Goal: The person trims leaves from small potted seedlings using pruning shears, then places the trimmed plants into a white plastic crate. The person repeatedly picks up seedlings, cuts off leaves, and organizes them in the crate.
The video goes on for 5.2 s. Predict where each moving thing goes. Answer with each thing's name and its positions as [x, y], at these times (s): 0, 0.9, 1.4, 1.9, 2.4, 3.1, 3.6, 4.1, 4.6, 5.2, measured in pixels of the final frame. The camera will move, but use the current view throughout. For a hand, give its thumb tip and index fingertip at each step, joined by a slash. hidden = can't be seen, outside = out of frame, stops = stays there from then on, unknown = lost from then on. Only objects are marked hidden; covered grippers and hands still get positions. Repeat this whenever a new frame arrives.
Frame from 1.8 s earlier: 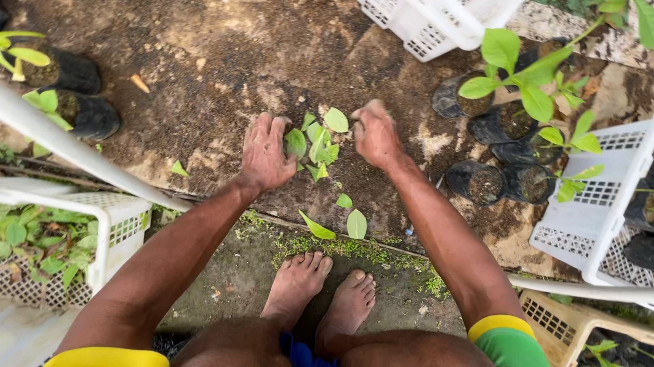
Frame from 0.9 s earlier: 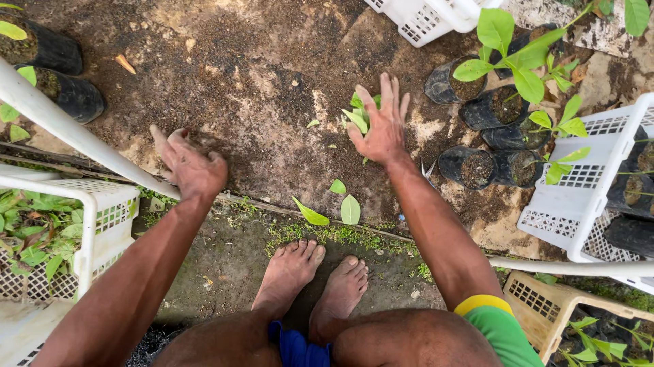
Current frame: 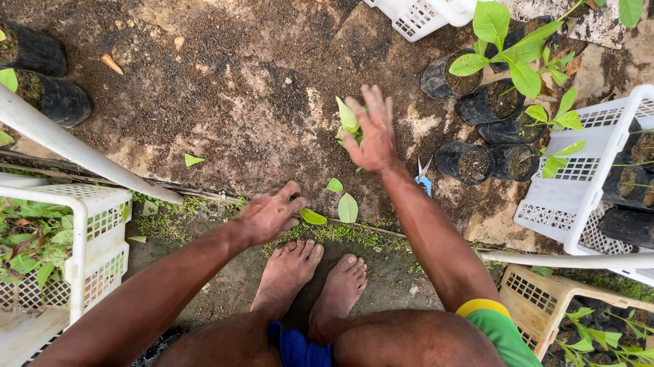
bunch of loose green leaves: [349, 122] [358, 181] [354, 186] [384, 147] [289, 190] hidden hidden hidden hidden hidden
small green seedling in black bag: [53, 99] [53, 99] [53, 99] [53, 99] [53, 99] [53, 99] [53, 99] [53, 99] [79, 86] [311, 133]
left hand: [294, 220]/[305, 200] [204, 146]/[189, 134] [263, 177]/[267, 163] [291, 186]/[292, 187] [292, 169]/[317, 180] [178, 190]/[211, 191] [57, 255]/[70, 256] outside [57, 200]/[50, 200] [312, 173]/[303, 98]
right hand: [345, 131]/[352, 100] [354, 209]/[354, 171] [346, 210]/[338, 176] [385, 143]/[382, 143] [288, 203]/[284, 190] [165, 276]/[146, 230] [163, 200]/[161, 197] [28, 96]/[60, 110] [70, 85]/[76, 89] [328, 115]/[320, 122]

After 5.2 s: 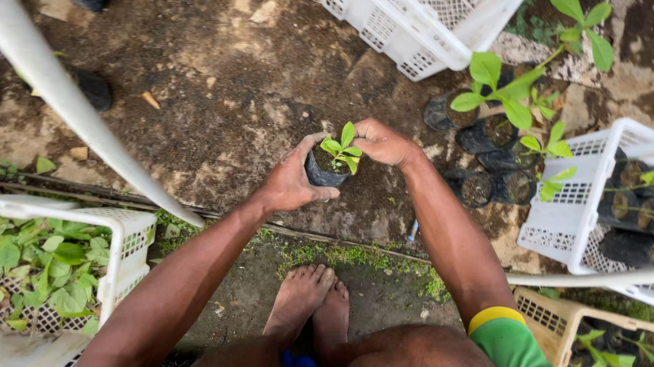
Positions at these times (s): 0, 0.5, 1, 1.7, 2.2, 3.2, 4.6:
blue-handled pruning shears: [414, 229] [414, 229] [429, 203] [363, 193] [366, 189] [383, 155] [390, 195]
small green seedling in black bag: [329, 163] [336, 165] [341, 166] [341, 167] [344, 165] [338, 162] [362, 170]
left hand: [340, 195]/[329, 130] [370, 178]/[338, 137] [354, 153]/[348, 152] [346, 153]/[344, 155] [345, 153]/[344, 155] [341, 156]/[335, 150] [319, 188]/[323, 200]
right hand: [347, 145]/[340, 152] [409, 208]/[430, 199] [425, 218]/[444, 198] [368, 203]/[376, 194] [372, 201]/[377, 196] [365, 164]/[370, 169] [384, 200]/[381, 191]

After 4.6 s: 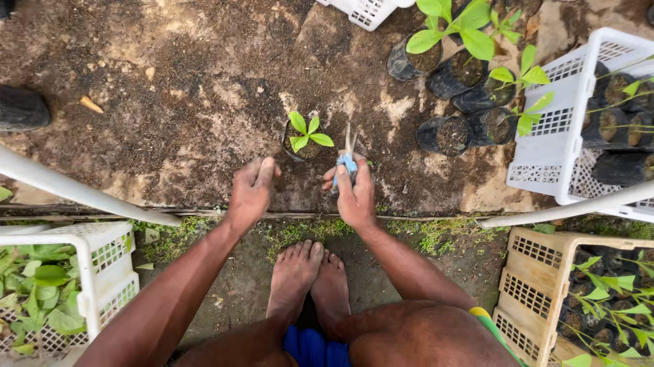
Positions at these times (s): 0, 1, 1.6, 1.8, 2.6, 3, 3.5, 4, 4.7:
blue-handled pruning shears: [347, 161] [333, 161] [345, 131] [359, 129] [231, 183] [154, 201] [177, 185] [198, 193] [198, 193]
small green seedling in black bag: [304, 140] [304, 140] [302, 139] [322, 139] [347, 108] stops
black bag of soil with yellowish seedling: [20, 109] [20, 109] [20, 109] [20, 109] [20, 109] [20, 109] outside [27, 188] [257, 152]
left hand: [270, 167]/[277, 179] [280, 145]/[281, 150] [260, 194]/[263, 192] [273, 200]/[277, 205] outside outside outside outside [177, 225]/[162, 145]
right hand: [338, 168]/[335, 159] [321, 176]/[333, 175] [313, 150]/[320, 146] [332, 147]/[333, 142] [281, 154]/[284, 151] [227, 176]/[246, 152] [253, 181]/[274, 146] [255, 181]/[270, 148] [228, 184]/[214, 151]

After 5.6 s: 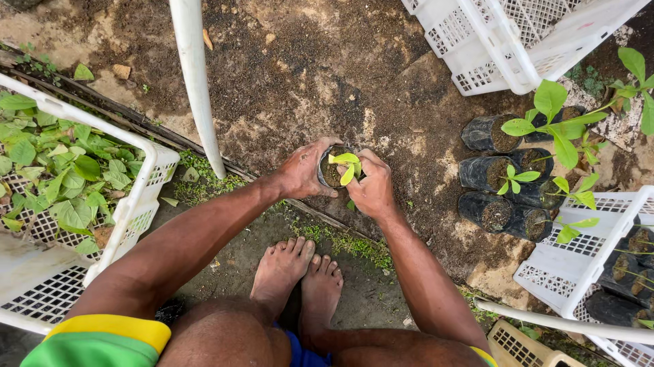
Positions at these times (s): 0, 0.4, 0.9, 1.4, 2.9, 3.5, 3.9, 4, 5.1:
black bag of soil with yellowish seedling: [338, 168] [340, 168] [342, 167] [341, 169] [332, 171] [453, 181] stops
left hand: [336, 199]/[339, 143] [338, 197]/[337, 144] [337, 199]/[341, 144] [337, 198]/[340, 146] [339, 183]/[342, 175] [298, 266]/[308, 243] [310, 267]/[320, 243] [319, 261]/[328, 224] [299, 222]/[289, 201]
right hand: [342, 168]/[348, 164] [343, 168]/[346, 163] [342, 168]/[345, 164] [342, 169]/[345, 165] [351, 183]/[354, 173] [361, 208]/[360, 202] [340, 214]/[334, 188] [348, 190]/[371, 152] [464, 199]/[453, 203]

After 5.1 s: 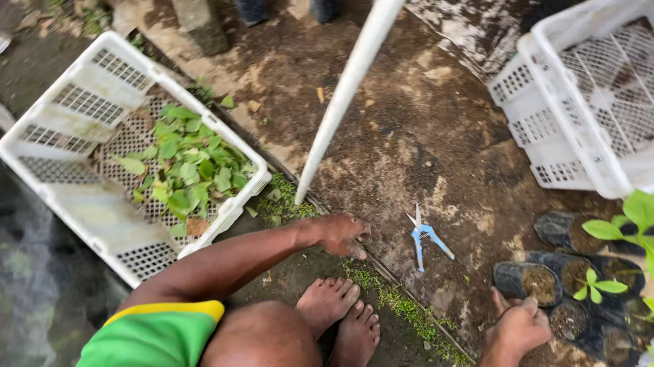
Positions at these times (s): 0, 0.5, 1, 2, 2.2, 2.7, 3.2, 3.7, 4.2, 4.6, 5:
pair of leafy seedlings in black bags: hidden hidden hidden outside outside outside outside outside outside [310, 84] [297, 56]
left hand: [362, 257]/[357, 238] [263, 216]/[284, 230] [184, 216]/[215, 212] [251, 53]/[237, 45] [255, 40]/[238, 33] [230, 34]/[205, 2] outside outside [233, 2]/outside [235, 6]/outside [239, 13]/[229, 1]
right hand: [532, 296]/[518, 296] [414, 263]/[443, 240] [424, 263]/[439, 241] [435, 100]/[439, 104] [334, 24]/[335, 9] outside outside outside outside [339, 106]/[340, 110] outside

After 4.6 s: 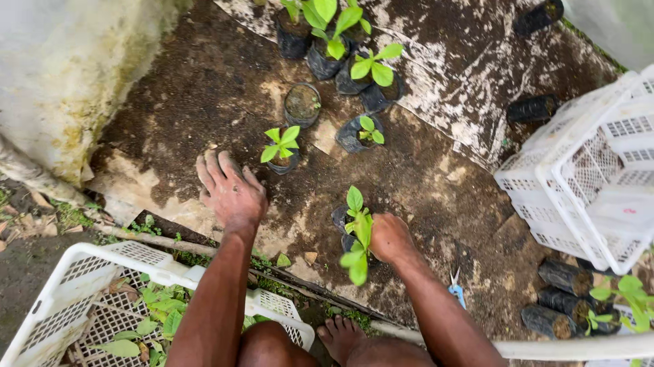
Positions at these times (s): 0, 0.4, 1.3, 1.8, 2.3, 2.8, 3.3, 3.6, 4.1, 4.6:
pair of leafy seedlings in black bags: [354, 232] [366, 237] stops
pair of bagged seedlings, one tall and broad-leaved: [311, 46] [311, 46] [325, 59] [443, 190] [472, 201] stops
pair of bagged seedlings with long leaves: [368, 84] [368, 84] [368, 84] [368, 84] [368, 84] [362, 82] [383, 88] [398, 151] outside [517, 276]
bagged seedling with clipped leaves: [282, 155] [282, 155] [282, 155] [282, 155] [282, 155] [282, 155] [282, 155] [282, 155] [274, 125] [402, 162]
left hand: [247, 170]/[222, 153] [253, 176]/[230, 160] [257, 180]/[232, 163] [254, 184]/[229, 167] [252, 186]/[226, 168] [252, 180]/[226, 163] [248, 166]/[223, 150] [261, 157]/[250, 152] [265, 124]/[255, 137] [359, 167]/[362, 159]
right hand: [374, 233]/[375, 236] [341, 126]/[336, 124] [353, 55]/[344, 47] [437, 189]/[451, 183] [417, 66]/[408, 60] [368, 53]/[364, 53] [404, 62]/[402, 63] [435, 124]/[437, 117] [343, 351]/[329, 332] [334, 343]/[325, 330]

